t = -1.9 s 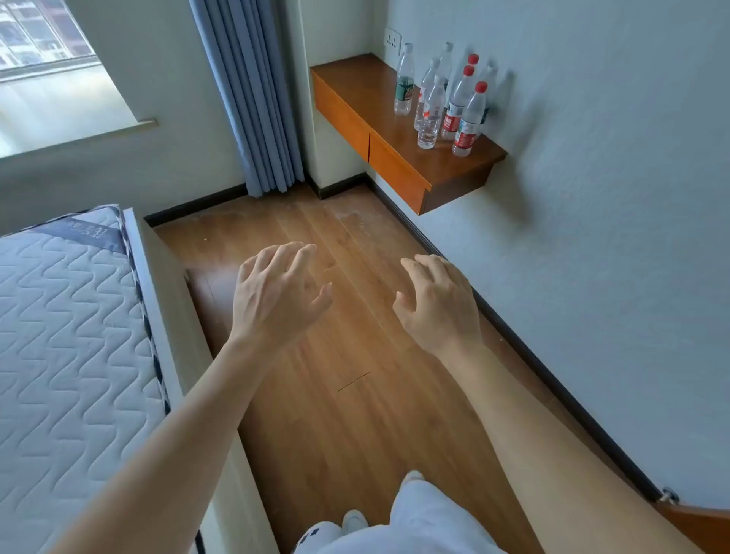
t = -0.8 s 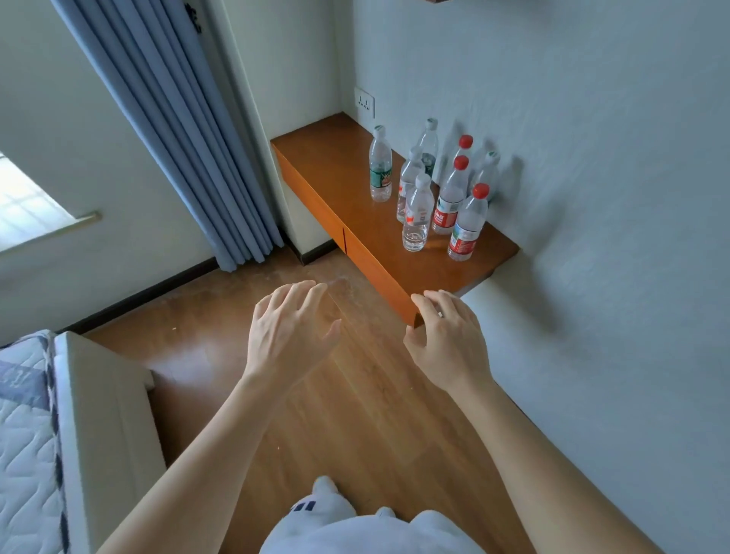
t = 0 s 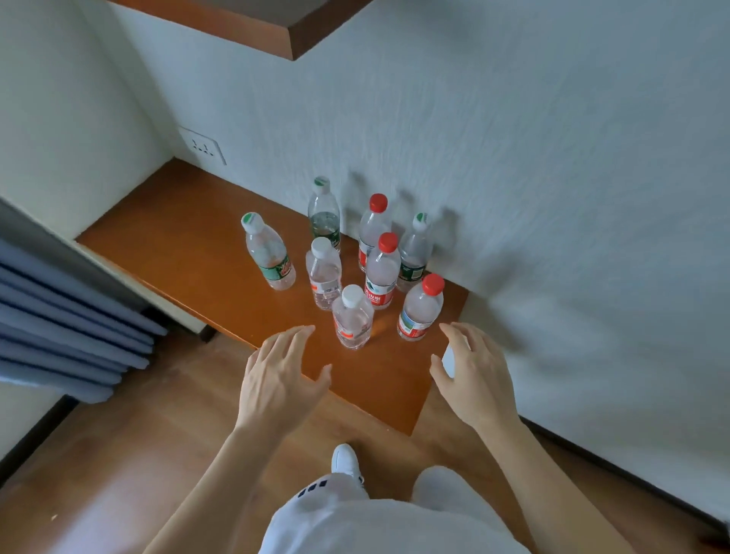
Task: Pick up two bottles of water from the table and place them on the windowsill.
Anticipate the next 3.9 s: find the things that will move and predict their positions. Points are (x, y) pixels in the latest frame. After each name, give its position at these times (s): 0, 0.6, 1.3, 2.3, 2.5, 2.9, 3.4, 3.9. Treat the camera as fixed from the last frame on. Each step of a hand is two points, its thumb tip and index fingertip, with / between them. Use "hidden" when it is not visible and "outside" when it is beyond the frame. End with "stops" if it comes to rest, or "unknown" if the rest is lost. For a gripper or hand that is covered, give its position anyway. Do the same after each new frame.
white-capped bottle with red label: (352, 318) (352, 317) (347, 308) (156, 364) (90, 492) outside outside outside
red-capped water bottle: (421, 308) (421, 307) (431, 290) (293, 270) (232, 349) (66, 526) outside outside
left hand: (329, 367)/(310, 329) (372, 341)/(344, 305) (381, 314)/(350, 292) (214, 347)/(148, 340) (153, 460)/(71, 473) outside outside outside
right hand: (432, 363)/(445, 334) (398, 323)/(426, 291) (399, 305)/(429, 276) (256, 309)/(279, 242) (209, 405)/(218, 345) outside/(47, 542) outside outside

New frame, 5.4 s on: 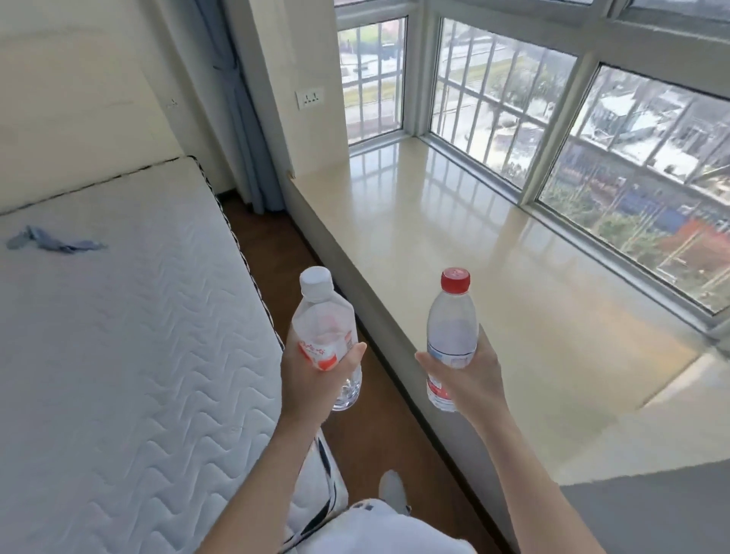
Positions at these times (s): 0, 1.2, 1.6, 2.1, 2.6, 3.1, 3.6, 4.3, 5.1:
white-capped bottle with red label: (327, 339) (248, 143) (245, 119) (257, 85) (318, 87) (356, 114) (372, 155) (382, 165) (382, 179)
red-capped water bottle: (452, 338) (312, 150) (302, 121) (301, 95) (352, 98) (386, 126) (396, 166) (405, 180) (405, 190)
left hand: (365, 347)/(318, 311) (268, 140)/(244, 142) (263, 118)/(241, 115) (268, 83)/(255, 74) (321, 81)/(320, 75) (357, 115)/(358, 107) (374, 156)/(374, 148) (382, 162)/(382, 161) (373, 184)/(375, 178)
right hand: (416, 357)/(446, 338) (295, 151)/(304, 140) (285, 119)/(294, 113) (280, 90)/(294, 87) (332, 97)/(346, 95) (369, 123)/(382, 130) (382, 164)/(394, 171) (389, 177)/(402, 186) (387, 195)/(401, 194)

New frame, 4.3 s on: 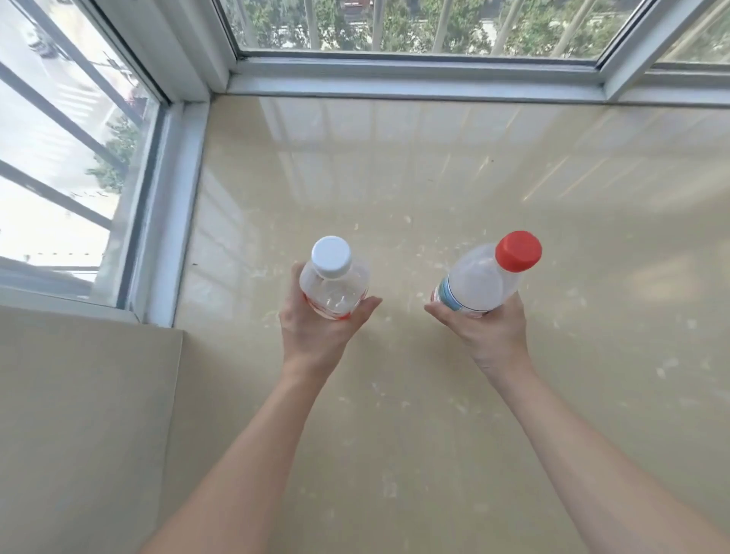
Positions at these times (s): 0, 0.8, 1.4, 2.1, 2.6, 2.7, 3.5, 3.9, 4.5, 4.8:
white-capped bottle with red label: (333, 281) (330, 286) (344, 304) (344, 304) (344, 304) (344, 304) hidden hidden hidden hidden
red-capped water bottle: (481, 278) (463, 281) (472, 290) (472, 290) (472, 290) (472, 290) hidden hidden hidden hidden
left hand: (381, 299)/(332, 274) (353, 337)/(322, 309) (321, 453)/(265, 349) unknown
right hand: (426, 307)/(457, 283) (432, 331)/(455, 294) (649, 423)/(653, 346) unknown

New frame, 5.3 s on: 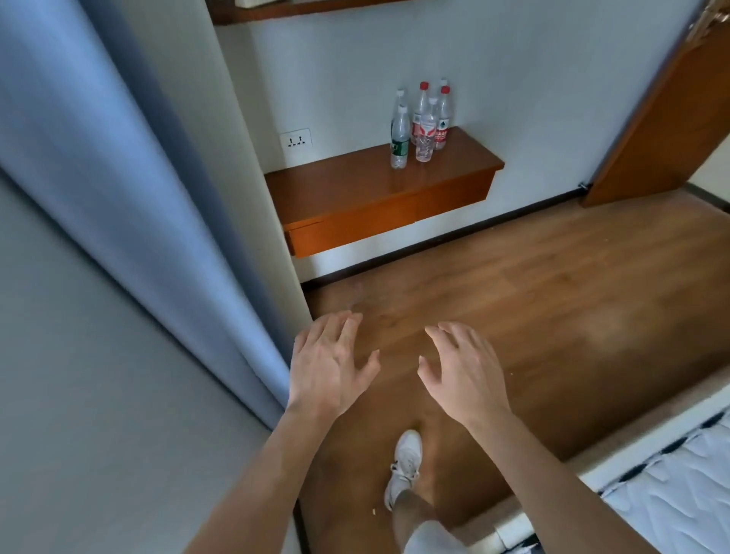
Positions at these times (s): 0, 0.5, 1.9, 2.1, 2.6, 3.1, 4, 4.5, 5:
green-label water bottle: (400, 137) (400, 137) (400, 137) (400, 137) (402, 133) (399, 111) (349, 103) (392, 158) (473, 211)
white-capped bottle with red label: (427, 130) (427, 130) (427, 130) (427, 130) (426, 132) (425, 110) (373, 104) (376, 147) (414, 200)
left hand: (373, 351)/(356, 320) (412, 218)/(397, 202) (398, 139)/(386, 132) (404, 140)/(387, 131) (417, 136)/(400, 129) (413, 109)/(395, 105) (363, 92)/(341, 101) (393, 145)/(381, 159) (455, 202)/(465, 209)
right hand: (425, 361)/(433, 335) (444, 245)/(452, 229) (439, 141)/(444, 135) (434, 138)/(443, 131) (421, 136)/(423, 130) (416, 113)/(420, 110) (371, 111)/(363, 99) (387, 158)/(364, 149) (437, 200)/(406, 214)

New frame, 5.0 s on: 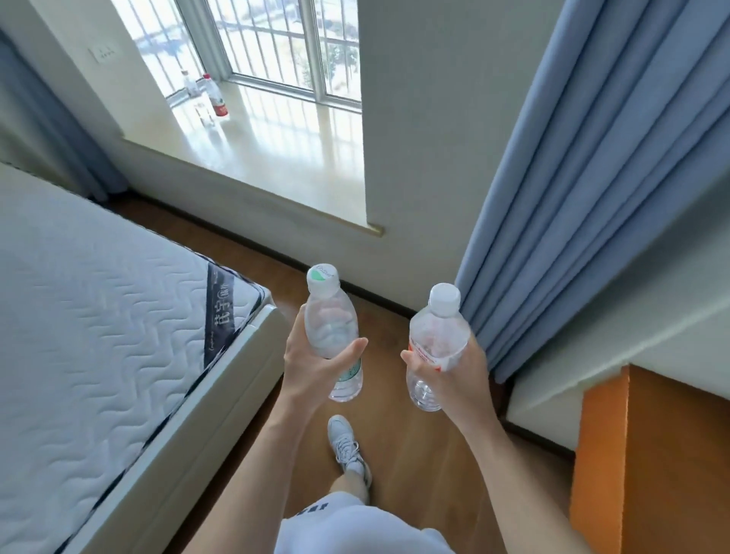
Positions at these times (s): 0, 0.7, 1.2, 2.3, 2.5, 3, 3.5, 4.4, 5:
green-label water bottle: (334, 332) (225, 193) (208, 147) (106, 94) (72, 80) (51, 66) (53, 37) (135, 38) (170, 88)
white-capped bottle with red label: (436, 346) (294, 181) (263, 123) (136, 66) (100, 49) (76, 40) (71, 11) (144, 20) (176, 69)
left hand: (368, 344)/(341, 314) (248, 194)/(228, 181) (229, 146)/(208, 144) (125, 94)/(99, 91) (91, 78)/(66, 77) (71, 68)/(45, 63) (73, 46)/(48, 30) (142, 46)/(143, 43) (175, 96)/(176, 93)
right hand: (404, 358)/(427, 327) (285, 209)/(303, 181) (255, 152)/(268, 136) (144, 98)/(145, 87) (110, 81)/(114, 73) (87, 71)/(93, 66) (83, 45)/(89, 40) (155, 49)/(175, 52) (185, 99)/(196, 97)

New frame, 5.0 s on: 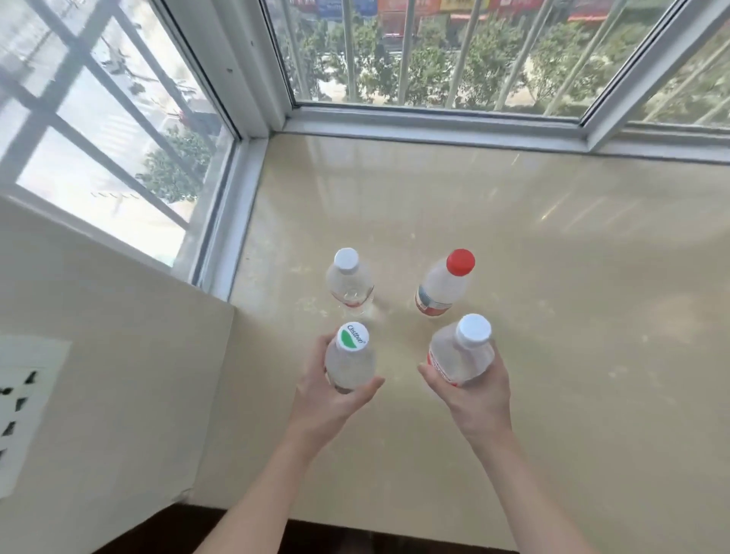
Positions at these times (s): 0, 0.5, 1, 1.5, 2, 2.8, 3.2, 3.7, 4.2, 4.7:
white-capped bottle with red label: (460, 352) (438, 363) (446, 369) (453, 380) (453, 380) (453, 380) (453, 380) (453, 380) hidden hidden
left hand: (385, 383)/(355, 344) (375, 382)/(354, 342) (361, 393)/(345, 367) (356, 396)/(338, 346) (318, 436)/(291, 362) outside/(689, 209) unknown
right hand: (418, 369)/(448, 344) (408, 373)/(439, 351) (414, 391)/(437, 370) (423, 403)/(446, 373) (505, 462)/(515, 418) outside unknown

